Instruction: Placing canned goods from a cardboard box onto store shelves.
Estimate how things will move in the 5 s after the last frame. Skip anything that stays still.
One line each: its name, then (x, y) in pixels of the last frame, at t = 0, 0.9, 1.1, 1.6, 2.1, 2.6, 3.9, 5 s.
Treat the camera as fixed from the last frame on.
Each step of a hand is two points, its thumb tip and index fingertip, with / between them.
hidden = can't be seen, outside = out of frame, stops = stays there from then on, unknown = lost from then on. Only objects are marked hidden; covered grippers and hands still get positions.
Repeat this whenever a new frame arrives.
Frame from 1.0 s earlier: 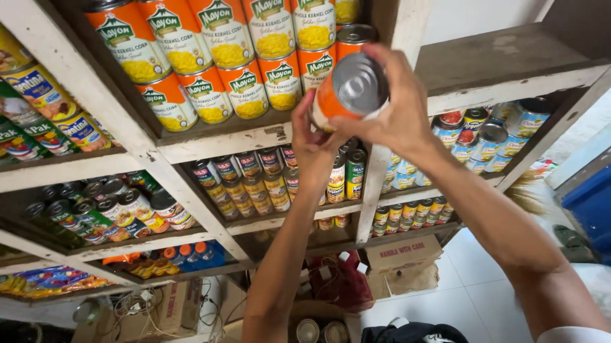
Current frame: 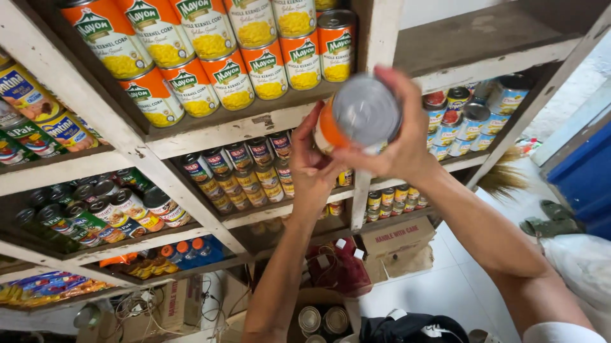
orange Mayon corn can: (356, 117) (364, 126) (390, 128) (439, 140) (454, 155) (457, 153) (433, 144) (376, 103)
left hand: (352, 157)/(313, 112) (344, 151)/(334, 118) (366, 147)/(361, 114) (413, 139)/(416, 113) (433, 147)/(444, 123) (439, 141)/(448, 121) (411, 130)/(417, 112) (381, 145)/(328, 95)
right hand: (338, 152)/(385, 73) (390, 88)/(358, 94) (420, 97)/(382, 98) (474, 114)/(425, 99) (497, 133)/(440, 103) (504, 138)/(443, 103) (467, 124)/(420, 102) (408, 107)/(393, 42)

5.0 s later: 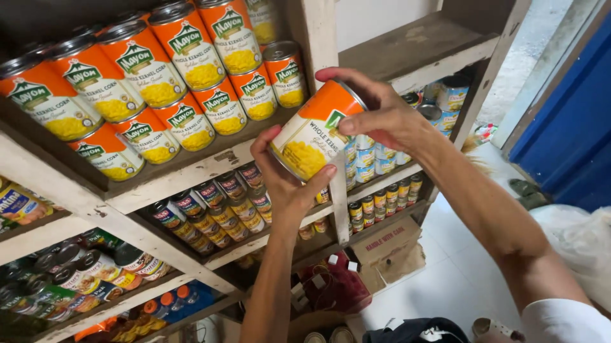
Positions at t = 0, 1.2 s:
orange Mayon corn can: (318, 131) (271, 31)
left hand: (332, 169)/(273, 131) (292, 106)/(264, 75)
right hand: (344, 132)/(321, 76) (275, 38)/outside

